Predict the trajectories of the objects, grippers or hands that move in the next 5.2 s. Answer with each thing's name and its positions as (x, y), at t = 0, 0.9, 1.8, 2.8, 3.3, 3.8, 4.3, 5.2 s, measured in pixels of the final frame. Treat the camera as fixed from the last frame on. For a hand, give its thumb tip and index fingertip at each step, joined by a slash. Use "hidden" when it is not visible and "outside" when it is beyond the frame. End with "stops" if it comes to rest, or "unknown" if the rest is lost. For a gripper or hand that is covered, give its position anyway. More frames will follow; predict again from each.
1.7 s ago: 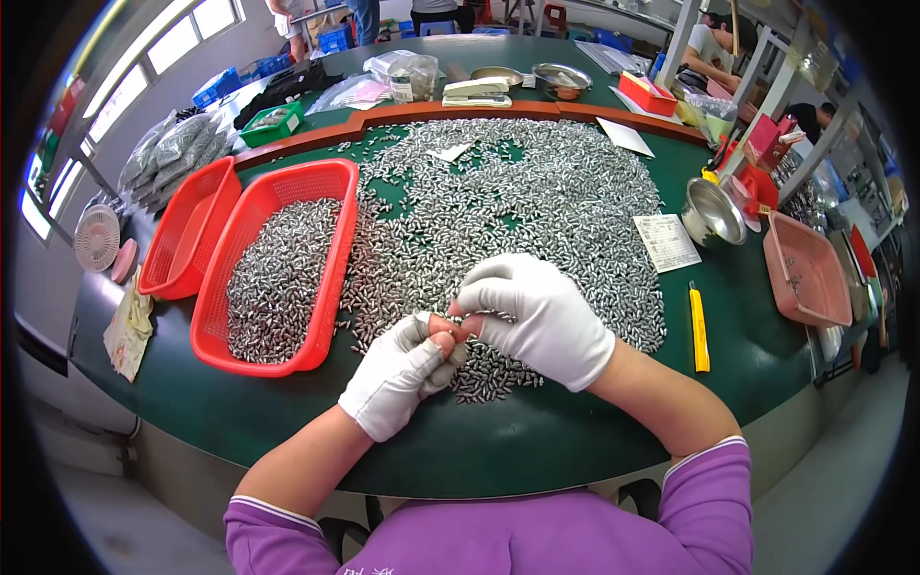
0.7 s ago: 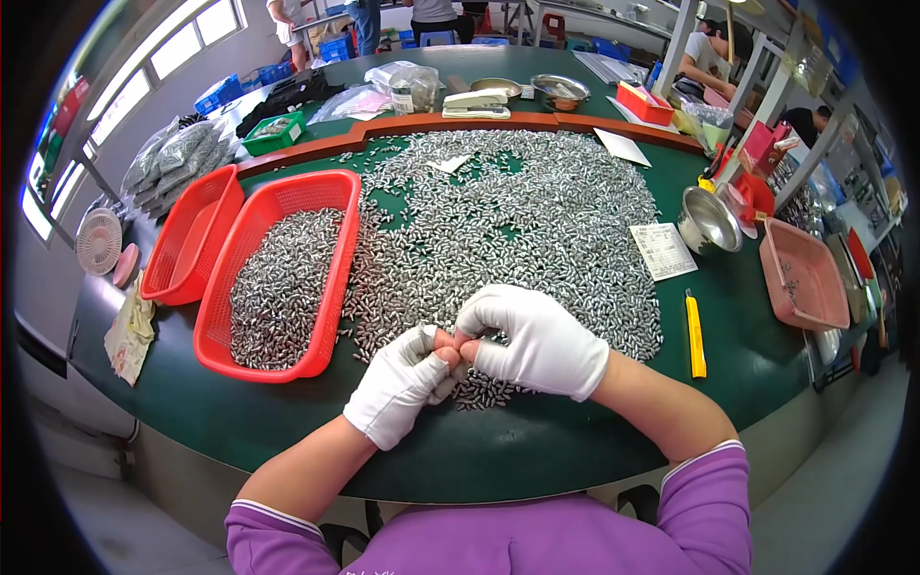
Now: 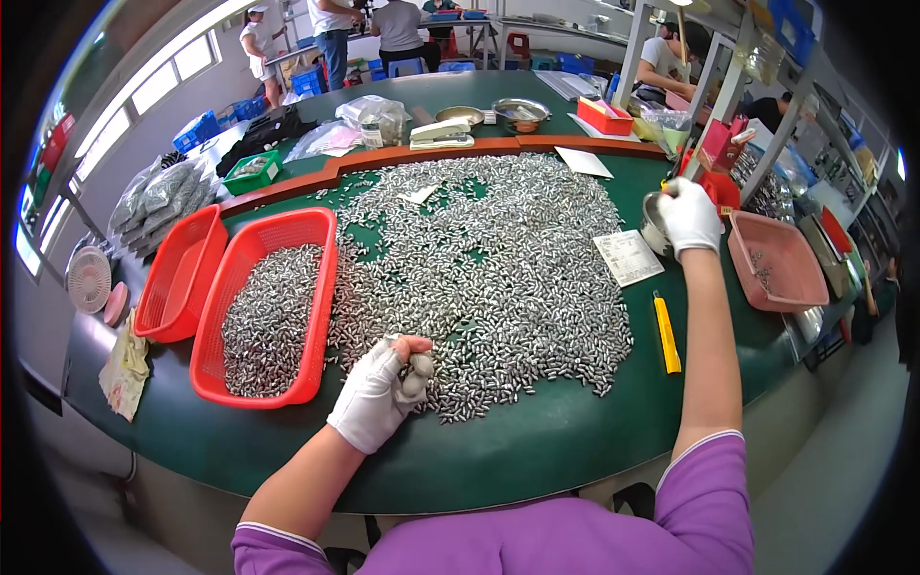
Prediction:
right hand: (661, 195)/(661, 195) (460, 359)/(462, 348) (441, 359)/(444, 348) (446, 368)/(448, 359) (443, 375)/(457, 364) (440, 375)/(456, 363) (472, 303)/(481, 294) (657, 340)/(677, 309)

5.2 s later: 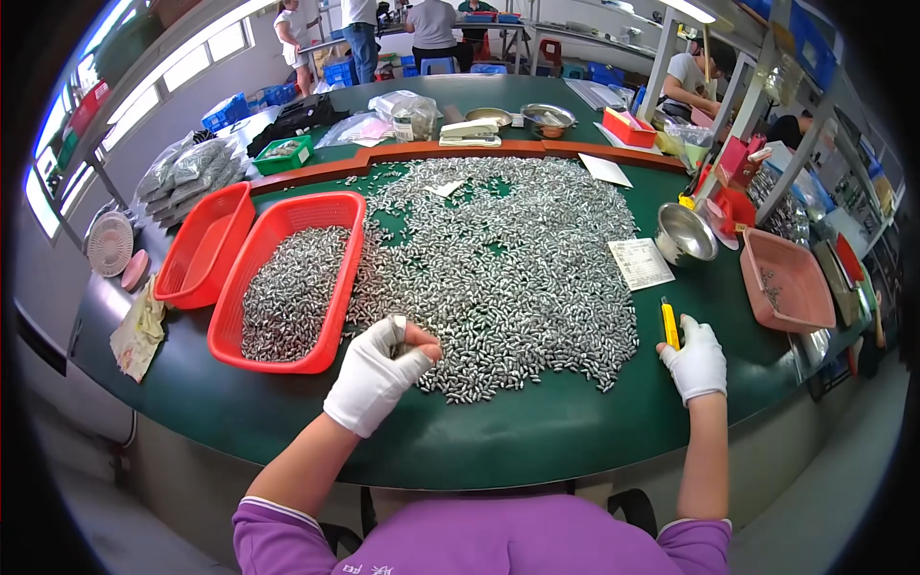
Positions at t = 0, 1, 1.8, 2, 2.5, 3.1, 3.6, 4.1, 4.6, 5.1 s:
yellow utility knife: (671, 331) (443, 435) (437, 445) (426, 433) (667, 316) (671, 329) stops
left hand: (437, 349)/(430, 346) (410, 435)/(402, 429) (408, 438)/(396, 435) (407, 437)/(395, 434) (404, 373)/(400, 379) (440, 340)/(439, 333) (429, 334)/(438, 328) (438, 336)/(450, 335) (439, 337)/(443, 339) (439, 339)/(440, 333)
right hand: (664, 347)/(685, 319) (475, 463)/(446, 429) (463, 463)/(442, 437) (463, 461)/(436, 431) (662, 328)/(667, 296) (458, 373)/(460, 360) (465, 332)/(469, 318) (467, 335)/(459, 323) (468, 339)/(461, 327) (504, 342)/(508, 336)

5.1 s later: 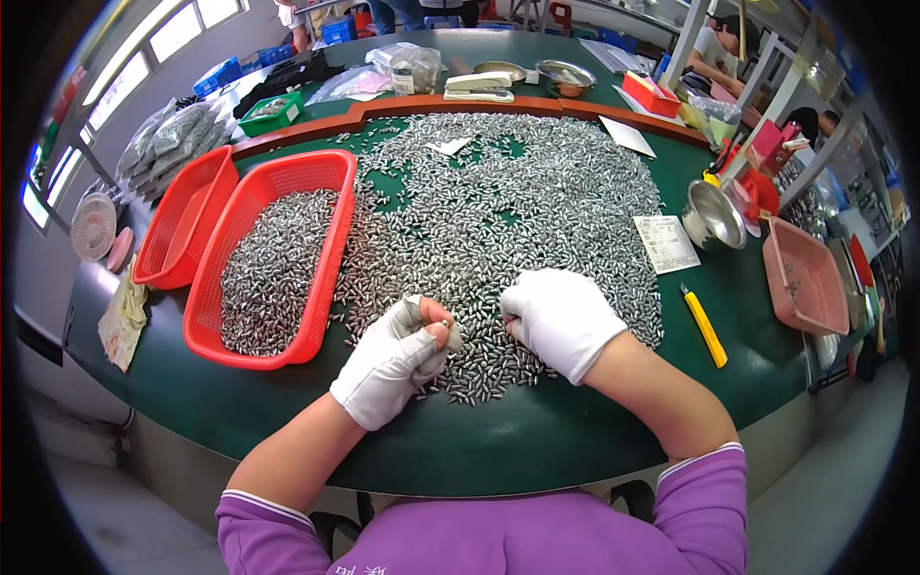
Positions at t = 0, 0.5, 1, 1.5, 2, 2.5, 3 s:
yellow utility knife: (704, 326) (704, 326) (708, 330) (712, 334) (484, 446) (452, 449) (427, 454)
left hand: (442, 327)/(443, 318) (441, 326)/(440, 320) (409, 304)/(407, 306) (392, 426)/(386, 422) stops
right hand: (515, 325)/(520, 318) (495, 312)/(495, 300) (680, 287)/(699, 256) (691, 326)/(702, 308) (493, 447)/(480, 406) (473, 454)/(453, 421) (445, 455)/(426, 428)

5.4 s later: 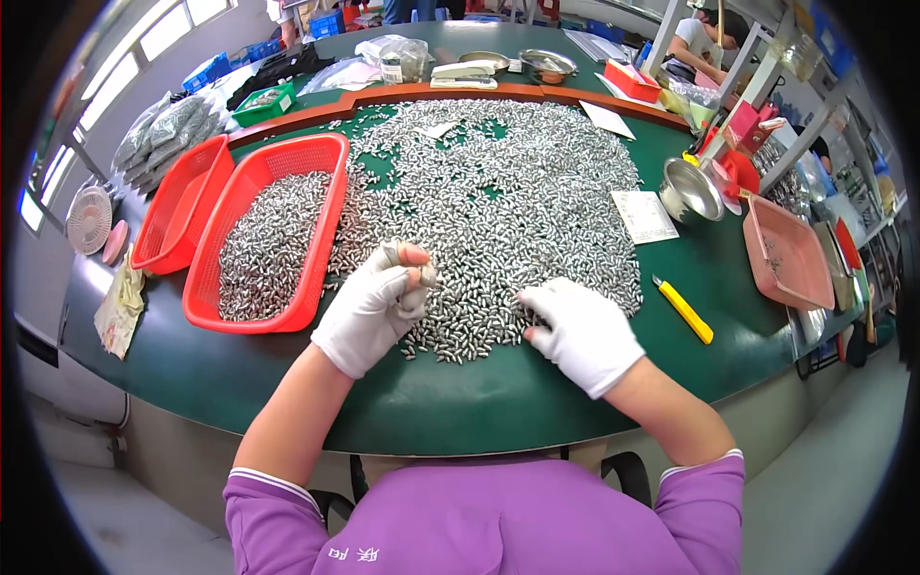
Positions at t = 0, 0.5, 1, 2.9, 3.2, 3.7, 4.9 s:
left hand: (415, 274)/(415, 259) (414, 290)/(420, 280) (440, 296)/(438, 290) (428, 290)/(440, 291) (437, 300)/(445, 295) (433, 293)/(441, 296) (433, 298)/(442, 288)
right hand: (530, 334)/(526, 301) (462, 278)/(462, 268) (453, 310)/(438, 281) (465, 288)/(466, 278) (457, 296)/(446, 277) (471, 300)/(472, 290) (463, 281)/(468, 272)

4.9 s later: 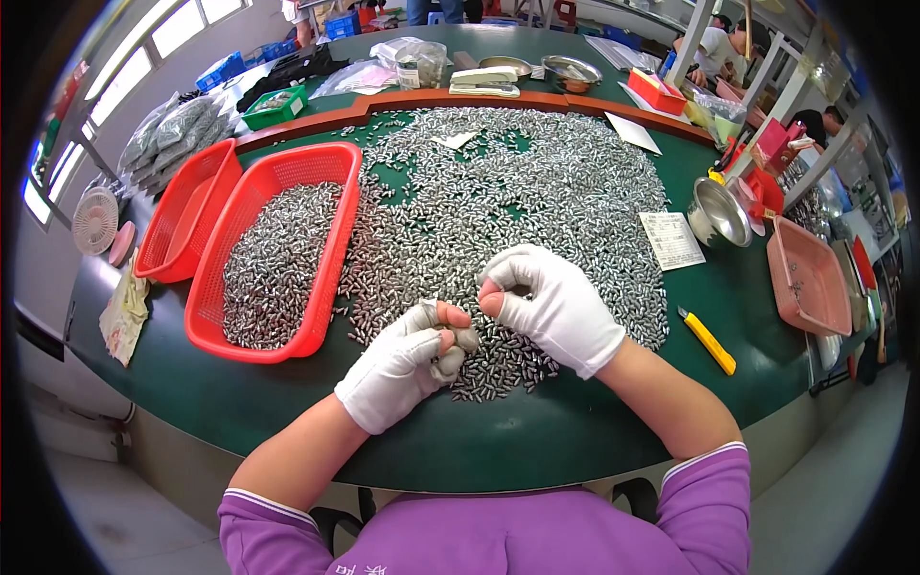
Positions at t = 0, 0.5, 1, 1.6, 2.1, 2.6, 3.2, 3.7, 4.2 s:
right hand: (483, 311)/(488, 301) (505, 310)/(500, 284) (499, 312)/(504, 306) (474, 337)/(469, 323) (502, 312)/(505, 303) (499, 314)/(503, 306) (493, 318)/(493, 310) (473, 335)/(480, 319) (493, 313)/(492, 296)

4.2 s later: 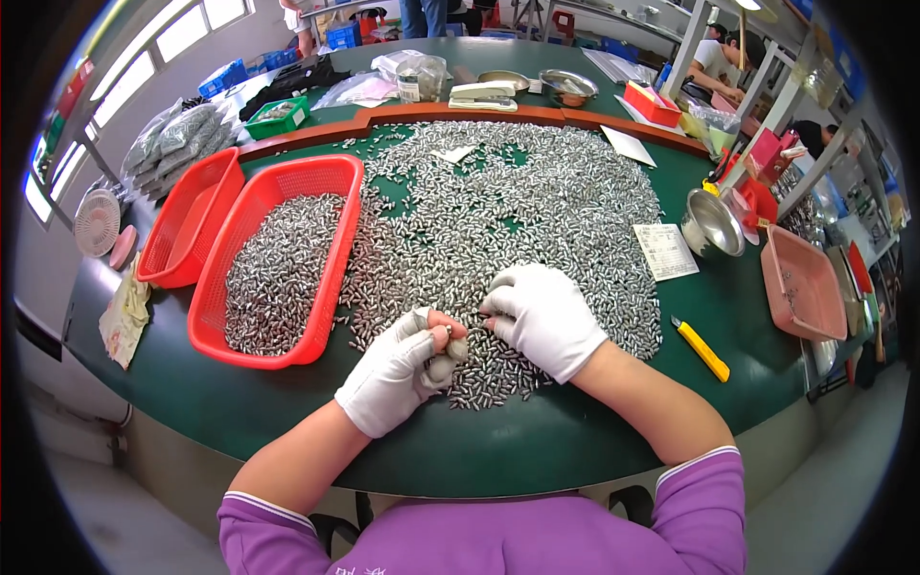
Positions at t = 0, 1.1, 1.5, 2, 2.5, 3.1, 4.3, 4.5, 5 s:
left hand: (442, 328)/(453, 331) (449, 347)/(462, 338) (443, 328)/(457, 329) (441, 328)/(451, 324) (449, 343)/(452, 339) (444, 338)/(449, 339) (462, 343)/(467, 342) (462, 341)/(469, 344) (456, 333)/(472, 343)
right hand: (489, 324)/(488, 308) (474, 346)/(481, 327) (474, 342)/(476, 323) (466, 354)/(468, 338) (492, 310)/(485, 281) (495, 327)/(495, 310) (487, 313)/(470, 281) (496, 309)/(488, 289) (504, 299)/(500, 275)

